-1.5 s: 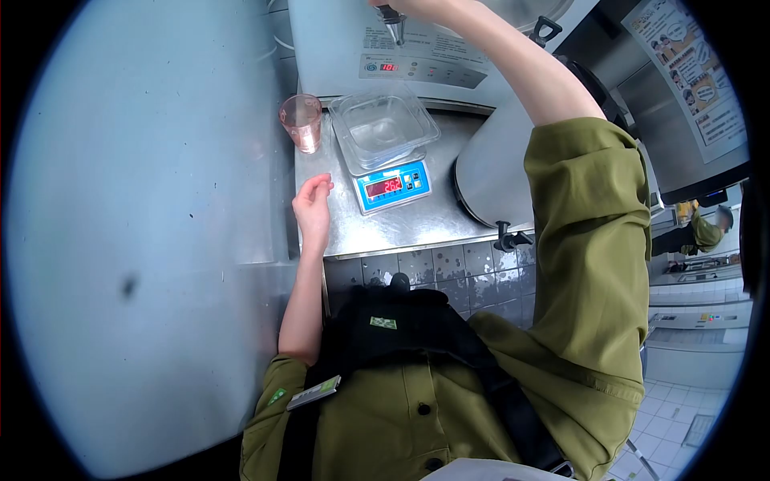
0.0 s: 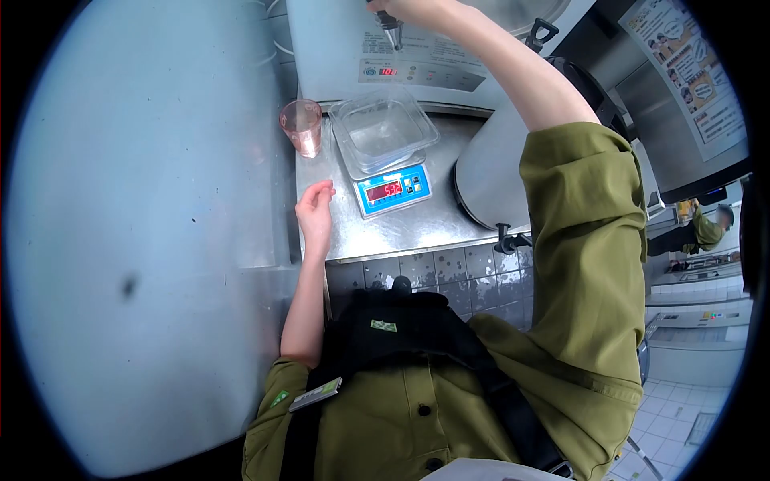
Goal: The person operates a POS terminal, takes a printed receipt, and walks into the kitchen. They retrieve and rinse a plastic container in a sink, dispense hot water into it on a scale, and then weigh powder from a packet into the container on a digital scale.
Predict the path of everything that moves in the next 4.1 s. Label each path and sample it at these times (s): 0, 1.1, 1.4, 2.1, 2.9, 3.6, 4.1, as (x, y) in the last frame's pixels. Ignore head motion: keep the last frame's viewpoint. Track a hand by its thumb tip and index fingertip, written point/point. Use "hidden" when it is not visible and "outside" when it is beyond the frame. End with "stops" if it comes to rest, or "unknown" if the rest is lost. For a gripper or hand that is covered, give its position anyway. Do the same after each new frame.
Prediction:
clear square plastic container: (383, 131) (383, 131) (383, 131) (383, 131) (383, 131) (357, 171) (347, 275)
blue digital scale with steel platform: (389, 176) (389, 176) (389, 176) (389, 176) (389, 176) (382, 164) (370, 166)
black water boiler tap handle: (383, 12) (382, 12) (380, 10) outside outside stops
right hand: (374, 2)/outside (373, 3)/outside (375, 1)/outside (375, 2)/outside outside (414, 149)/(422, 157) (399, 160)/(396, 170)

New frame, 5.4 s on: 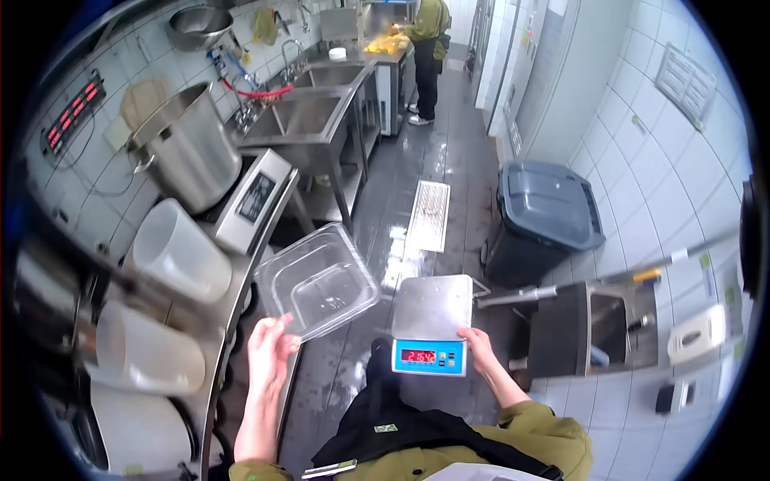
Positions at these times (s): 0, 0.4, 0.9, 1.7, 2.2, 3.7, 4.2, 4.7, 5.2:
clear square plastic container: (316, 283) (425, 101) (458, 59) (476, 35) (458, 23) (401, 21) stops
blue digital scale with steel platform: (432, 326) (492, 192) (491, 104) (485, 57) (466, 37) (407, 34) (409, 27) stops
left hand: (276, 324)/(275, 327) (400, 105)/(399, 107) (445, 57)/(444, 58) (470, 33)/(470, 34) (455, 23)/(455, 23) (406, 20)/(406, 20) (407, 22)/(405, 23) (410, 26)/(408, 27) (408, 19)/(405, 19)
right hand: (459, 332)/(457, 334) (516, 198)/(510, 203) (507, 105)/(503, 110) (493, 57)/(493, 61) (472, 38)/(471, 41) (405, 29)/(403, 32) (416, 28)/(414, 27) (416, 29)/(413, 28) (398, 2)/(397, 3)

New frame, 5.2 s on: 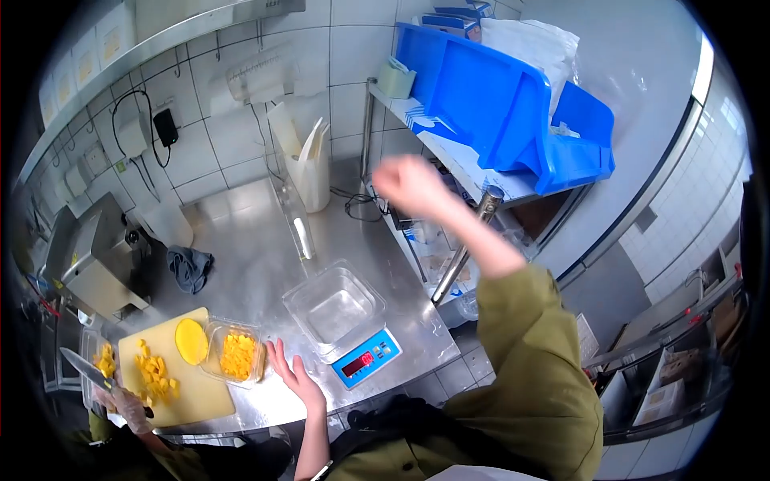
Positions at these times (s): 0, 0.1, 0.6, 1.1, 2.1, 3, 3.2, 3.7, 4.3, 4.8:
white and blue powder packet: hidden hidden hidden (371, 31) (463, 338) (434, 346) (432, 343) (433, 347) (429, 352) (430, 357)
light blue bag clip: (398, 65) (398, 65) (392, 59) (356, 4) (471, 323) (495, 308) (492, 317) (466, 315) (442, 331) (440, 355)
left hand: (293, 359)/(276, 345) (293, 362)/(268, 346) (278, 411)/(265, 407) (266, 260)/(261, 244) (453, 338)/(458, 319) (414, 348)/(410, 333) (413, 352)/(407, 340) (416, 344)/(413, 337) (412, 358)/(416, 352) (428, 346)/(423, 340)
right hand: (386, 186)/(389, 186) (393, 111)/(394, 112) (400, 61)/(406, 58) (386, 10)/(396, 10) (502, 324)/(497, 309) (466, 321)/(462, 314) (466, 316)/(468, 310) (456, 333)/(450, 330) (443, 348)/(438, 342) (434, 323)/(434, 318)

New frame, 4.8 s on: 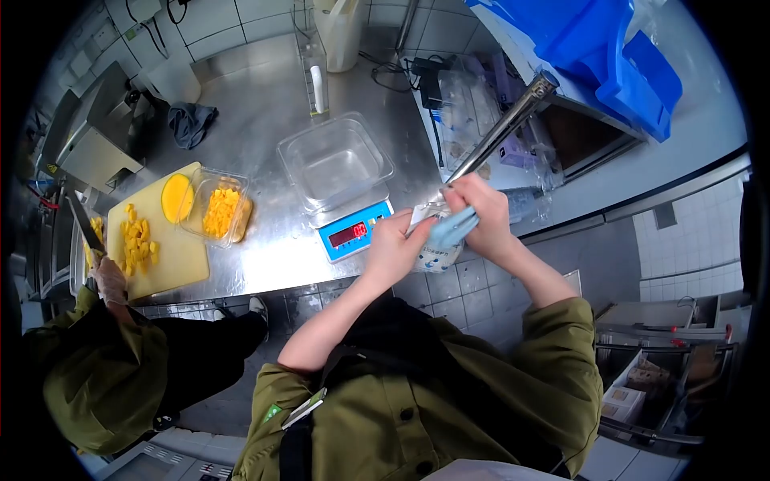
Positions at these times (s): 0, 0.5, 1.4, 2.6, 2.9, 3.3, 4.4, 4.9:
white and blue powder packet: (433, 238) (437, 217) (406, 213) (359, 157) (351, 151) (342, 150) (333, 151) (316, 156)
light blue bag clip: (454, 227) (552, 149) (452, 196) (310, 116) (301, 121) (303, 130) (343, 101) (320, 106)
left hand: (435, 224)/(430, 216) (416, 223)/(421, 208) (396, 209)/(393, 211) (372, 165)/(373, 152) (342, 155)/(356, 144) (326, 150)/(342, 139) (311, 169)/(342, 167) (296, 182)/(284, 175)
right hand: (449, 195)/(451, 189) (511, 145)/(503, 148) (427, 214)/(427, 202) (329, 138)/(340, 133) (318, 140)/(337, 127) (324, 146)/(338, 133) (349, 146)/(326, 140) (326, 139)/(324, 136)

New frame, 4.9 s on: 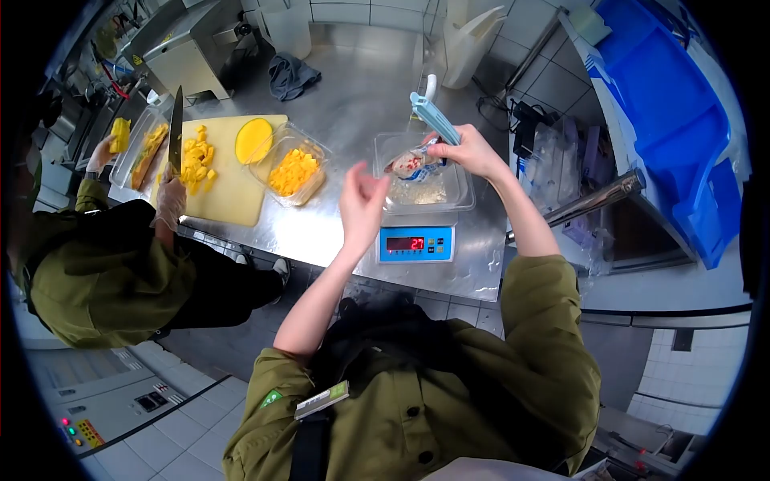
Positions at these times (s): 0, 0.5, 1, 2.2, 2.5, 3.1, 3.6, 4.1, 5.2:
white and blue powder packet: (414, 164) (412, 163) (417, 159) (422, 151) (420, 149) (420, 148) (418, 144) (417, 142) (420, 149)
light blue bag clip: (436, 119) (427, 128) (449, 146) (453, 157) (438, 160) (448, 159) (441, 152) (432, 153) (444, 154)
left hand: (386, 179)/(375, 167) (381, 156)/(390, 161) (386, 154)/(391, 156) (403, 152)/(411, 149) (404, 151)/(409, 152) (404, 151)/(409, 148) (401, 150)/(407, 149) (401, 154)/(402, 131) (419, 144)/(399, 117)
right hand: (430, 151)/(427, 148) (429, 157)/(432, 151) (446, 167)/(448, 165) (448, 166)/(454, 164) (442, 172)/(447, 166) (445, 170)/(447, 164) (443, 165)/(444, 162) (444, 167)/(443, 162) (445, 171)/(447, 168)

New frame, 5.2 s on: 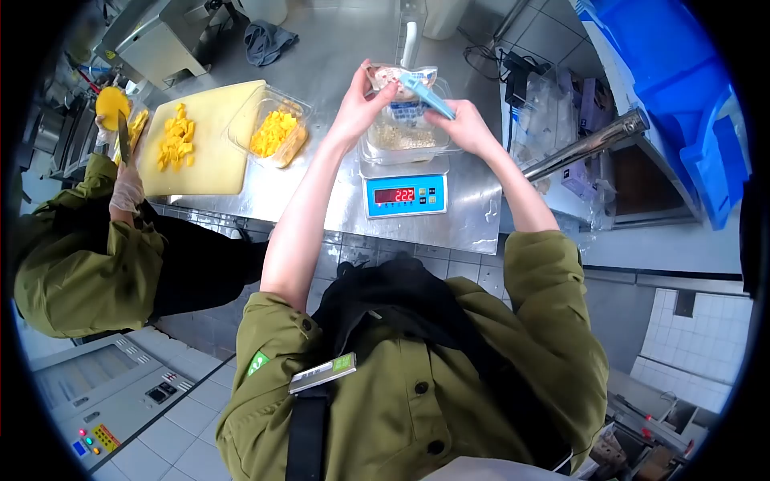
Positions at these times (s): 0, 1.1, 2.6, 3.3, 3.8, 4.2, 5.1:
clear square plastic container: (407, 126) (407, 126) (407, 126) (407, 126) (401, 122) (303, 235) (114, 355)
white and blue powder packet: (401, 91) (381, 77) (375, 86) (295, 263) (224, 371) (221, 407) (158, 409)
light blue bag clip: (427, 96) (458, 50) hidden hidden hidden hidden hidden
left hand: (397, 84)/(376, 62) (371, 80)/(344, 55) (338, 99)/(345, 95) (283, 279)/(267, 260) (227, 389)/(225, 380) (228, 422)/(225, 415) (161, 417)/(159, 414)
right hand: (430, 113)/(432, 111) (448, 85)/(444, 86) outside outside (447, 128)/(443, 131) (347, 236)/(345, 228) (111, 345)/(113, 345)

